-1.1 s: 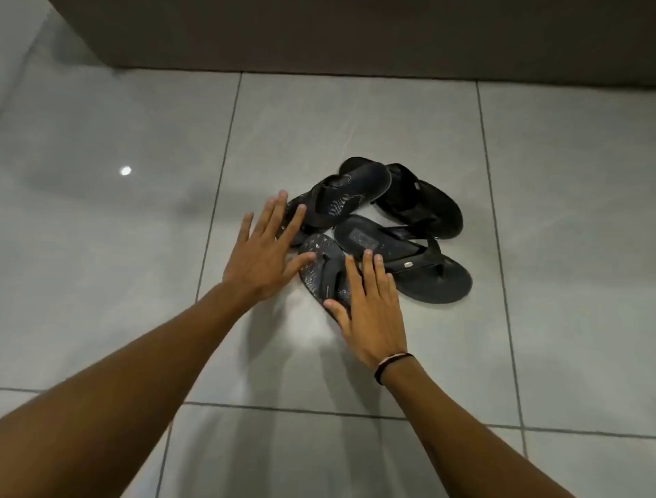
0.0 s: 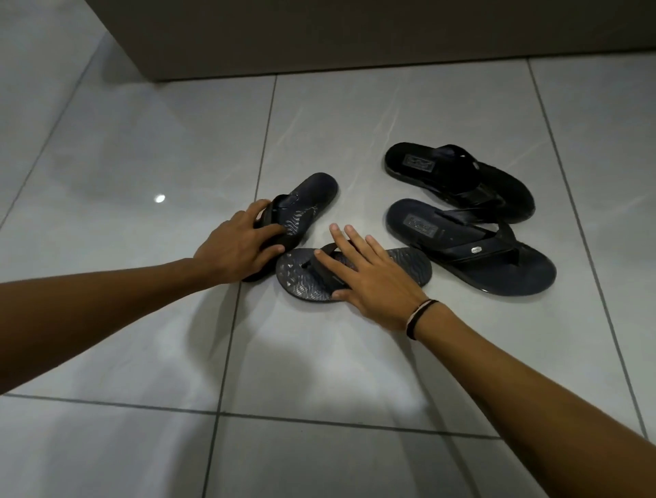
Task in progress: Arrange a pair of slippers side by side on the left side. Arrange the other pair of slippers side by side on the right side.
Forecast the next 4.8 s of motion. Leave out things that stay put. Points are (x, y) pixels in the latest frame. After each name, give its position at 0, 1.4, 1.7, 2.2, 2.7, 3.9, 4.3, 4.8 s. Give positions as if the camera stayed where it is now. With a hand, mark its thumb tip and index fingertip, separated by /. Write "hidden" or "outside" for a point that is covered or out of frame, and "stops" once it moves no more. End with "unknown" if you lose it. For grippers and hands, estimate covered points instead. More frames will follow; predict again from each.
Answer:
dark patterned flip-flop: (289, 221) (270, 249) (268, 251) (270, 239) stops
dark patterned flip-flop: (353, 273) (319, 248) (317, 250) (320, 245) stops
black flip-flop with silver stud: (472, 247) (472, 247) (472, 247) (472, 247) (473, 240) (493, 243) stops
black flip-flop with heel label: (461, 182) (461, 182) (461, 182) (461, 182) (465, 175) (559, 228) (561, 239) (569, 239)
left hand: (284, 248)/(284, 222) (279, 292)/(270, 235) (286, 291)/(271, 226) (449, 273)/(425, 205) (488, 277)/(440, 208) (490, 286)/(489, 198) (492, 286)/(487, 197) (465, 275)/(459, 181)
right hand: (336, 292)/(326, 245) (324, 285)/(315, 220) (329, 286)/(311, 210) (483, 203)/(468, 171) (498, 212)/(474, 180) (554, 280)/(546, 207) (559, 286)/(550, 217) (505, 244)/(521, 171)

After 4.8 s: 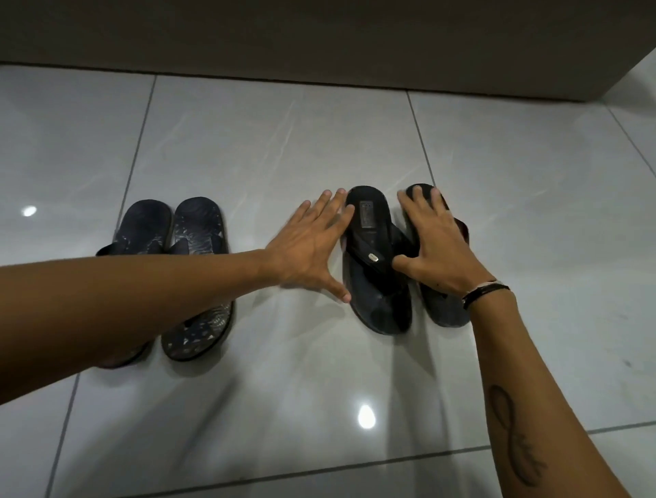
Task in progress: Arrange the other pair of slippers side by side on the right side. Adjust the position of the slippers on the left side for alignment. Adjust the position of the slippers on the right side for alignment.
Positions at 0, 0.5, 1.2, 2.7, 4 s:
dark patterned flip-flop: (128, 267) (128, 267) (36, 294) (79, 245) hidden
dark patterned flip-flop: (198, 275) (198, 275) (108, 291) hidden hidden
black flip-flop with silver stud: (375, 260) (375, 260) (375, 260) (375, 260) (493, 258)
black flip-flop with heel label: (439, 255) (439, 254) (439, 254) (439, 254) (539, 253)
left hand: (351, 294)/(344, 199) (178, 317)/(162, 207) (29, 373)/(55, 250) (334, 315)/(336, 217) (505, 311)/(482, 225)
right hand: (387, 262)/(397, 191) (203, 313)/(223, 218) (78, 353)/(102, 254) (359, 275)/(385, 197) (533, 298)/(530, 237)

